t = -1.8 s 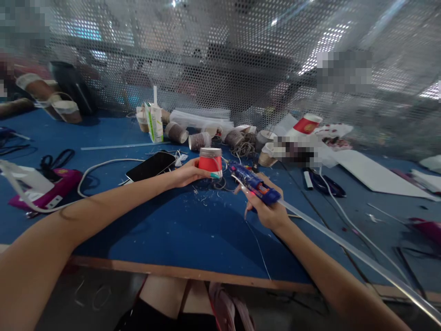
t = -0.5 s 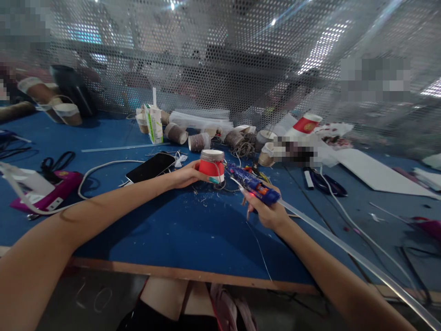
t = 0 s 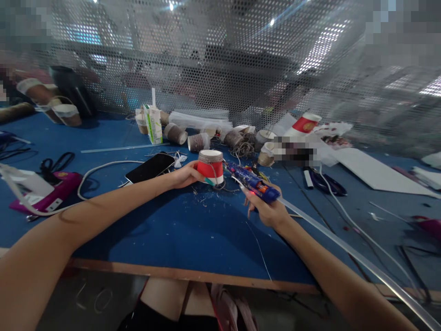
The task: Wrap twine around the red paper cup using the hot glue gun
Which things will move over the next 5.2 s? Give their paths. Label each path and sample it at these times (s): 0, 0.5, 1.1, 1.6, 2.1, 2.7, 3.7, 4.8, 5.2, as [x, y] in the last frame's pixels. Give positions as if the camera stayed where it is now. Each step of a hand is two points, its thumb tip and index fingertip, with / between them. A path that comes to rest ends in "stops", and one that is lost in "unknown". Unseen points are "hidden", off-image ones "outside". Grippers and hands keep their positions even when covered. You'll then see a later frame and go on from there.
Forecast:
length of twine: [220, 187] [217, 185] [219, 186] [220, 184] [219, 184] [222, 170] [225, 184] stops
left hand: [203, 181]/[215, 168] [201, 175]/[211, 163] [201, 179]/[213, 166] [203, 180]/[214, 166] [209, 175]/[213, 162] [210, 170]/[213, 161] [203, 181]/[216, 174] [206, 188]/[220, 175] [210, 184]/[219, 169]
right hand: [237, 190]/[245, 196] [245, 189]/[253, 175] [286, 155]/[305, 151] [321, 132]/[310, 146] [259, 155]/[261, 152] [226, 172]/[228, 166] [240, 192]/[230, 191] [233, 190]/[228, 195] [233, 186]/[230, 190]

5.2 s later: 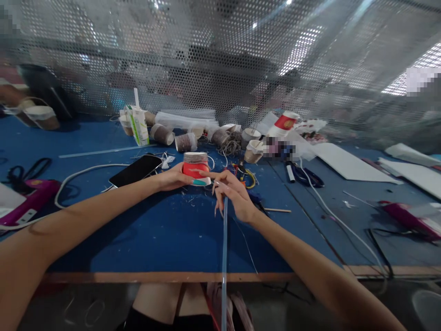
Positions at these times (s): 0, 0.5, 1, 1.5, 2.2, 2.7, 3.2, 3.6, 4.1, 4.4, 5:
red paper cup: [196, 169] [198, 172] [200, 170] [198, 168] [196, 167] [194, 161] [181, 147] [196, 162] stops
blue hot glue gun: [233, 173] [233, 173] [233, 173] [233, 173] [233, 173] [233, 173] [234, 174] [235, 175] [245, 160] [241, 163] [236, 164]
length of twine: [212, 181] [220, 171] [210, 183] [214, 175] [215, 176] [216, 189] [200, 181] [201, 190] stops
left hand: [197, 182]/[206, 167] [193, 185]/[203, 172] [202, 184]/[204, 169] [197, 180]/[206, 166] [198, 183]/[205, 167] [193, 175]/[199, 159] [176, 162]/[196, 150] [187, 172]/[204, 163] [189, 168]/[199, 167] [190, 173]/[199, 167] [194, 172]/[203, 167]
right hand: [218, 183]/[216, 187] [249, 159]/[245, 171] [210, 197]/[210, 198] [245, 176]/[224, 180] [229, 183]/[217, 182] [243, 163]/[240, 172] unknown

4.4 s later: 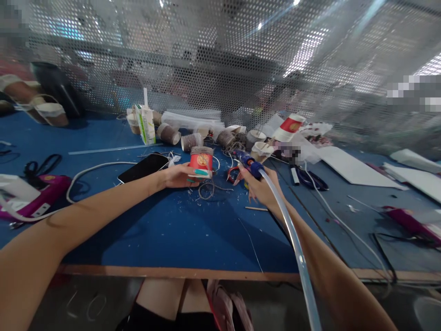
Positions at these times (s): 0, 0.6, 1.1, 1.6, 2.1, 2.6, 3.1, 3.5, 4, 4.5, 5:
blue hot glue gun: [251, 165] [246, 167] [250, 172] [239, 183] [237, 184] [237, 184] [240, 183] [241, 182] [242, 180] [239, 170] [236, 181]
left hand: [197, 173]/[205, 168] [200, 173]/[209, 168] [200, 173]/[205, 166] [203, 180]/[209, 167] [203, 182]/[209, 168] [202, 182]/[210, 168] [201, 180]/[209, 168] [198, 179]/[207, 165] [193, 178]/[207, 165] [193, 179]/[209, 167] [200, 173]/[208, 166]
right hand: [236, 166]/[242, 176] [232, 167]/[234, 182] [238, 174]/[233, 188] [226, 187]/[232, 192] [227, 184]/[233, 193] [230, 188]/[240, 195] [233, 188]/[242, 195] [232, 188]/[240, 193] [235, 187]/[244, 194] [239, 179]/[247, 182] [247, 172]/[249, 162]

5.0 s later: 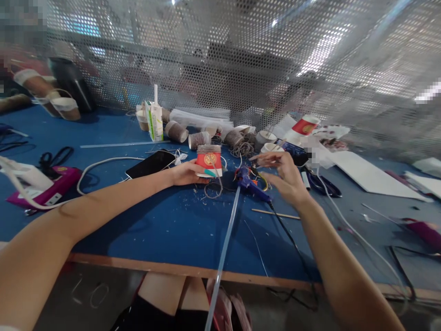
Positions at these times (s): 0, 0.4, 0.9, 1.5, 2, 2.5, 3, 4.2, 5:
red paper cup: [209, 161] [208, 159] [206, 161] [202, 153] [213, 170] stops
length of twine: [213, 188] [221, 183] [229, 171] [224, 177] [225, 187] [227, 179] [220, 189] stops
left hand: [206, 173]/[214, 166] [206, 170]/[212, 165] [192, 162]/[214, 171] [192, 158]/[212, 162] [207, 183]/[218, 175] [207, 184]/[219, 173] [213, 185]/[219, 173] [211, 186]/[221, 174] [209, 183]/[219, 172]
right hand: [254, 174]/[257, 163] [223, 188]/[228, 181] [245, 164]/[252, 168] [289, 156]/[296, 167] [241, 192]/[238, 197] [266, 166]/[258, 181] [230, 191]/[230, 194] [229, 191]/[229, 196] [266, 169]/[263, 175]

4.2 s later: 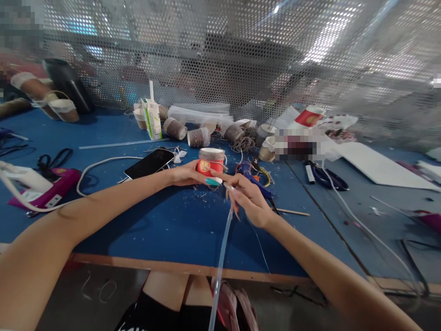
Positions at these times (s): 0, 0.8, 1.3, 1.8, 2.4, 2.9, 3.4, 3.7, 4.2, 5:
red paper cup: [211, 166] [212, 167] [213, 167] [213, 164] [213, 164] [215, 163] [211, 163] [204, 152] [204, 151] [211, 156]
blue hot glue gun: [245, 175] [245, 175] [245, 175] [245, 175] [245, 175] [245, 175] [245, 175] [245, 175] [259, 163] [277, 148]
length of twine: [223, 185] [222, 186] [219, 190] [220, 188] [222, 188] [221, 188] [220, 189] [213, 184] [215, 180] [209, 181]
left hand: [211, 183]/[222, 170] [209, 180]/[219, 169] [216, 184]/[223, 172] [218, 180]/[220, 167] [217, 179]/[218, 165] [214, 180]/[221, 164] [212, 180]/[218, 162] [207, 164]/[210, 155] [201, 163]/[213, 156] [209, 160]/[216, 161]
right hand: [229, 187]/[229, 192] [268, 164]/[265, 170] [224, 192]/[224, 194] [247, 182]/[236, 192] [245, 180]/[227, 173] [228, 194]/[229, 204] [247, 172]/[255, 168] [256, 169]/[256, 185] unknown

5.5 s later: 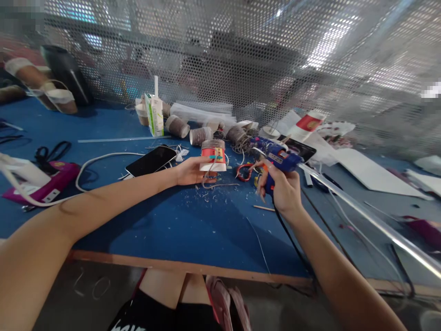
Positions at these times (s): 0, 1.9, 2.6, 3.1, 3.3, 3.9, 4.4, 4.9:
blue hot glue gun: [277, 156] hidden [264, 174] [257, 181] [256, 172] [268, 169] [275, 174] [257, 180]
left hand: [212, 158]/[217, 162] [215, 165]/[218, 159] [215, 164]/[217, 157] [216, 166]/[218, 159] [216, 165]/[217, 159] [214, 165]/[219, 155] [214, 164]/[217, 158] [215, 169]/[219, 160]

